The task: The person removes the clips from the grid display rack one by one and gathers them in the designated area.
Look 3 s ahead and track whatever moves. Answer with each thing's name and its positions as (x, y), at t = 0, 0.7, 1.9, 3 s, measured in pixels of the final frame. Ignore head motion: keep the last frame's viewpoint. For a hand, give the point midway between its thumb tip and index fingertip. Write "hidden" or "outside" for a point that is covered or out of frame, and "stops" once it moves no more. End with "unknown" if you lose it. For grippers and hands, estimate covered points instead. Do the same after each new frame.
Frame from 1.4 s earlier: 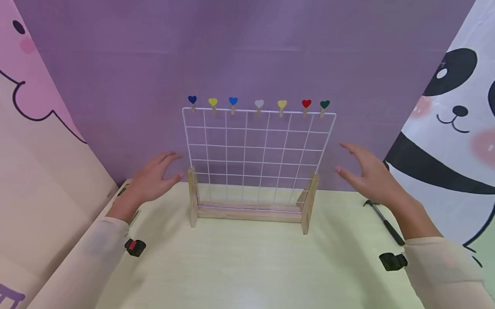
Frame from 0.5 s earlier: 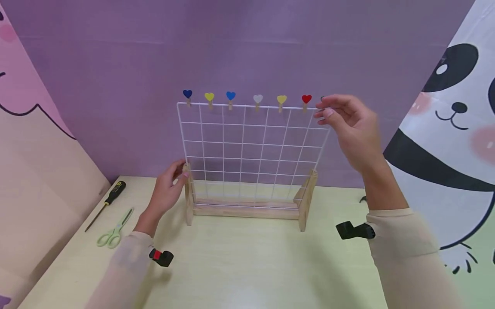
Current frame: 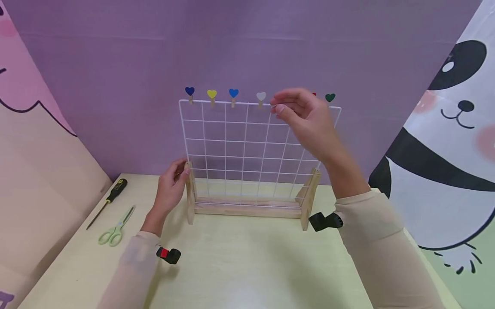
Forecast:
right hand: (284, 106) (242, 88) (206, 82) (201, 92)

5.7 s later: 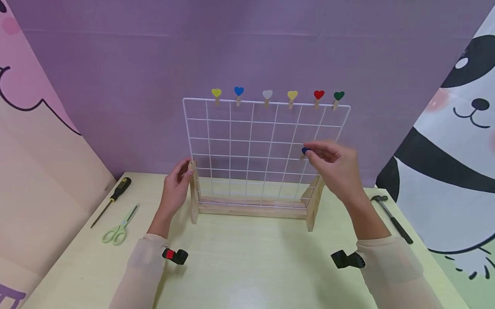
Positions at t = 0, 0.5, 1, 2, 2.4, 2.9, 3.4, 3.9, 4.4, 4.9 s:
dark blue heart clip: (305, 153) (310, 176) (320, 194) (327, 222) (326, 225) stops
right hand: (312, 150) (318, 174) (326, 190) (333, 215) (332, 220) (329, 220) (329, 220) (330, 219) (338, 211) (329, 191)

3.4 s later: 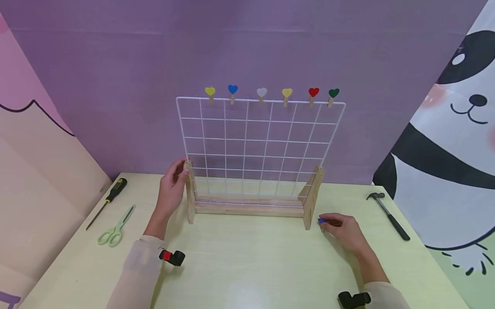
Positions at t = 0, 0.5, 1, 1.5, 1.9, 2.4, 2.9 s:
right hand: (327, 218) (328, 217) (335, 209) (326, 189) (310, 169) (299, 141) (286, 116)

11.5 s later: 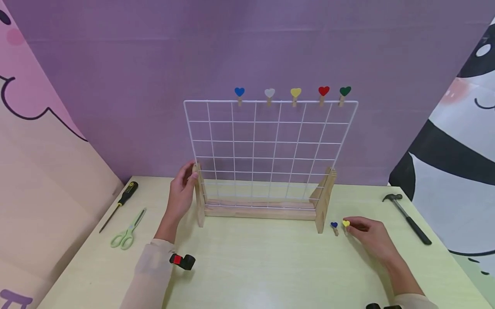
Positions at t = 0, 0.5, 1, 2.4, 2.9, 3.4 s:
right hand: (350, 221) (350, 223) (354, 213) (340, 145) (329, 121) (316, 99)

